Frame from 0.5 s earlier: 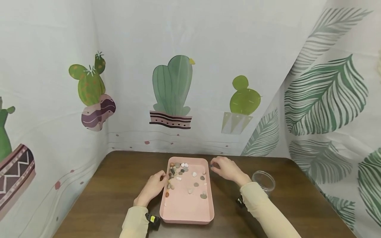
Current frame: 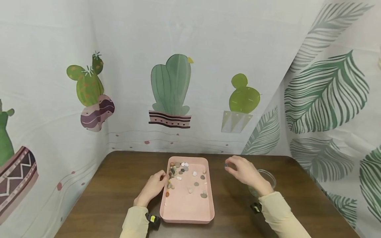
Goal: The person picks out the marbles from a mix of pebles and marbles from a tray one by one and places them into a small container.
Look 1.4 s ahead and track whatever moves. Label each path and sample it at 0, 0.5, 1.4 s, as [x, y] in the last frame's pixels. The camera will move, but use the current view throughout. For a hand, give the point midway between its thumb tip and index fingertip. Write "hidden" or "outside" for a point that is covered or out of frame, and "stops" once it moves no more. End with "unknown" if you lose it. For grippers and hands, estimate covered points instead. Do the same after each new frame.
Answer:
blue glass marble: [226, 165] [260, 170] hidden
right hand: [227, 168] [261, 172] [264, 179]

